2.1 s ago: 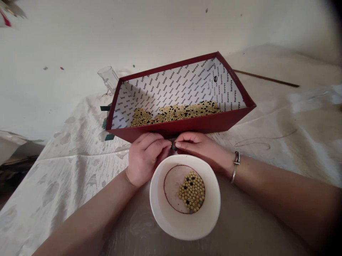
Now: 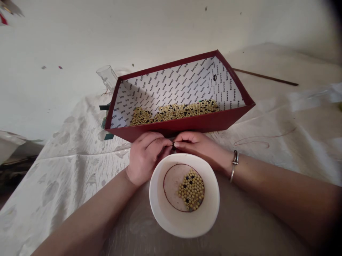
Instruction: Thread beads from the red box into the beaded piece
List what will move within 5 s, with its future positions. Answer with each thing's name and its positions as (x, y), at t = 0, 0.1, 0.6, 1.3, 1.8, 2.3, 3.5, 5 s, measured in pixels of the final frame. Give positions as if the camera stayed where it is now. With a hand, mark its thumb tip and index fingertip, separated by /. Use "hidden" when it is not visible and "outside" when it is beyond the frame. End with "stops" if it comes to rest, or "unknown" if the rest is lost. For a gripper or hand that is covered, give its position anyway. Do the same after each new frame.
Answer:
left hand: (170, 148)/(172, 144) (170, 148)/(172, 144) (169, 149)/(173, 144) (166, 147)/(168, 145) (158, 173)/(164, 169) (135, 146)/(141, 137) (146, 103)/(144, 100) (167, 150)/(169, 146)

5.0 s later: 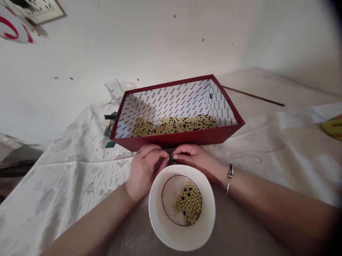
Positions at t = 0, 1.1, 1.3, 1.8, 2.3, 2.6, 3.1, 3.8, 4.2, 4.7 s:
left hand: (168, 160)/(170, 157) (167, 162)/(170, 158) (167, 161)/(169, 158) (167, 160)/(169, 157) (167, 161)/(169, 158) (163, 157)/(165, 156) (154, 169)/(158, 162) (150, 137)/(151, 136) (147, 140)/(148, 139) (150, 124)/(148, 124)

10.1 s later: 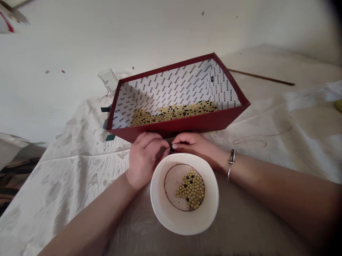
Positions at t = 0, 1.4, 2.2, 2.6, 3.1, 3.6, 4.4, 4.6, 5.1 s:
left hand: (168, 149)/(169, 147) (148, 147)/(151, 146) (149, 110)/(150, 109) (154, 128)/(154, 126) (144, 106)/(145, 105) (166, 148)/(171, 143) (166, 148)/(167, 146) stops

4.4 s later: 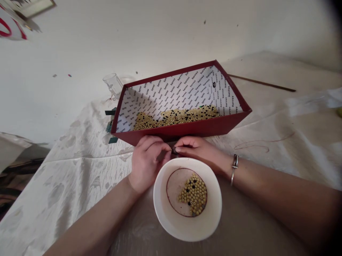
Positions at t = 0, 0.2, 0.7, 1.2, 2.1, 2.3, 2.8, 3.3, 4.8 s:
left hand: (169, 152)/(170, 150) (169, 153)/(170, 151) (168, 152)/(170, 150) (169, 153)/(170, 150) (169, 151)/(170, 150) (170, 153)/(172, 151) (172, 155)/(171, 152) (171, 154)/(171, 152) (154, 162)/(160, 157)

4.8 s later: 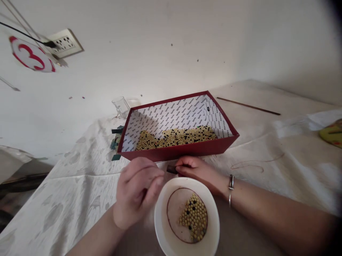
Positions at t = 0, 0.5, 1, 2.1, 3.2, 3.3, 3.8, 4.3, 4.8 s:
left hand: (157, 181)/(163, 177) (153, 145)/(153, 144) (155, 142)/(151, 144) (171, 171)/(177, 163) (171, 173)/(173, 171) (171, 172)/(172, 170) stops

